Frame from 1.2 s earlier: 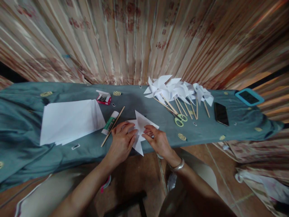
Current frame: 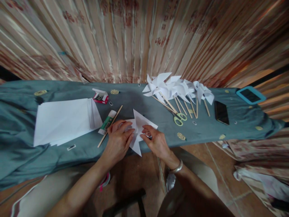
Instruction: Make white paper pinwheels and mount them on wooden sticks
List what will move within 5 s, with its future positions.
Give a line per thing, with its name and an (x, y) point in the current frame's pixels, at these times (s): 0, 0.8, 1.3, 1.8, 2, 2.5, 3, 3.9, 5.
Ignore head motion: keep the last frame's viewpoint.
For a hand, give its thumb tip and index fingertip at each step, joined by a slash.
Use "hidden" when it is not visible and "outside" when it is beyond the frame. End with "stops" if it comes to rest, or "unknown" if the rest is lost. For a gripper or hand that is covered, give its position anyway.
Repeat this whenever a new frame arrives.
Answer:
left hand: (132, 134)/(135, 130) (136, 135)/(138, 132) (137, 134)/(140, 133) (131, 141)/(129, 125) (131, 141)/(131, 125) (127, 120)/(126, 108) (145, 153)/(154, 145) (129, 142)/(137, 133) (136, 130)/(140, 120)
right hand: (141, 135)/(141, 128) (141, 135)/(140, 128) (141, 135)/(139, 128) (141, 135)/(140, 127) (144, 134)/(142, 124) (156, 135)/(154, 126) (159, 130)/(156, 119) (152, 143)/(148, 135) (146, 132)/(144, 131)

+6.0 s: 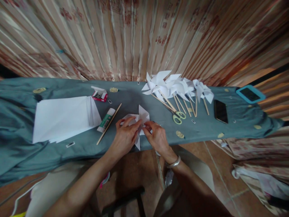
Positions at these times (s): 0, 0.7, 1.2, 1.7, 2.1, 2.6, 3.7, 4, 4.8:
left hand: (137, 131)/(143, 121) (140, 130)/(142, 124) (140, 127)/(142, 126) (138, 127)/(141, 126) (136, 127)/(140, 124) (136, 127)/(141, 120) (136, 130)/(140, 121) (132, 128)/(134, 118) (129, 130)/(132, 127)
right hand: (144, 127)/(143, 126) (160, 124)/(157, 121) (164, 127)/(160, 124) (161, 123)/(157, 119) (148, 129)/(140, 123) (145, 129)/(138, 125) (144, 127)/(139, 122) (143, 127)/(138, 126) (143, 129)/(138, 129)

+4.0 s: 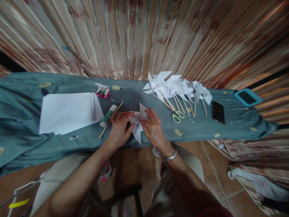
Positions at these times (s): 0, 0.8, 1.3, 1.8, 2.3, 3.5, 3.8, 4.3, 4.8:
white paper pinwheel: (139, 121) (137, 122) (139, 122) (140, 121) (139, 119) (130, 123) (72, 99) (43, 97) (24, 99)
left hand: (133, 123)/(135, 115) (130, 126)/(133, 123) (130, 127)/(129, 119) (133, 129)/(124, 117) (133, 123)/(132, 118) (130, 124)/(128, 122) (74, 99)/(71, 91) (42, 95)/(36, 87) (21, 98)/(15, 91)
right hand: (143, 124)/(139, 122) (143, 126)/(138, 126) (150, 117)/(149, 109) (145, 116)/(150, 106) (149, 115)/(151, 107) (163, 107)/(163, 101) (139, 115)/(135, 114) (121, 116)/(115, 115) (102, 95)/(105, 96)

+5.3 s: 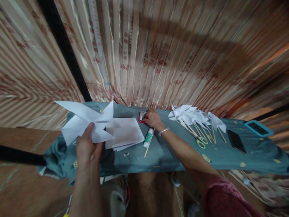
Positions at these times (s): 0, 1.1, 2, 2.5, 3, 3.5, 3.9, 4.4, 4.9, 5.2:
white paper pinwheel: (93, 122) (108, 122) (168, 126) (177, 126) (179, 128) (179, 131) stops
small metal thumbtack: hidden hidden hidden (190, 132) (182, 136) stops
left hand: (96, 123)/(88, 118) (111, 121)/(104, 118) (171, 127)/(167, 125) (178, 127)/(175, 127) (180, 130)/(178, 128) (179, 132)/(178, 131) (179, 133)/(180, 132) (182, 134)/(178, 133) (181, 134)/(179, 134) (180, 134)/(179, 135)
right hand: (144, 119)/(146, 119) (147, 118)/(145, 120) (195, 136)/(190, 138) (192, 133)/(190, 134) (183, 135)/(181, 136) stops

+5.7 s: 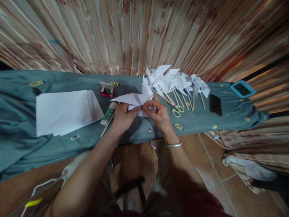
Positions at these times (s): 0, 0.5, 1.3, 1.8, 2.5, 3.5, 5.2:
left hand: (141, 107)/(140, 108) (142, 109)/(140, 108) (139, 107)/(138, 109) (140, 108)/(139, 108) (141, 107)/(140, 104) (144, 111)/(141, 111) (140, 108)/(135, 114)
right hand: (143, 108)/(143, 109) (143, 108)/(144, 109) (142, 108)/(143, 109) (142, 109)/(143, 110) (142, 108)/(142, 108) (143, 111)/(152, 92) (141, 109)/(147, 97)

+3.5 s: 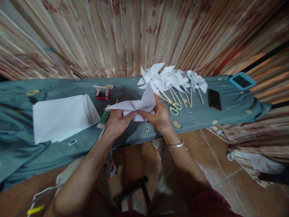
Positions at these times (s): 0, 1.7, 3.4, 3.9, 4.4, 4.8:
wooden stick: (108, 120) (108, 120) (108, 120) (108, 120) (109, 117) (109, 114)
left hand: (138, 111)/(137, 112) (135, 109)/(131, 115) (135, 110)/(132, 114) (136, 111)/(133, 112) stops
right hand: (138, 112)/(146, 92) (137, 110)/(142, 98) unknown

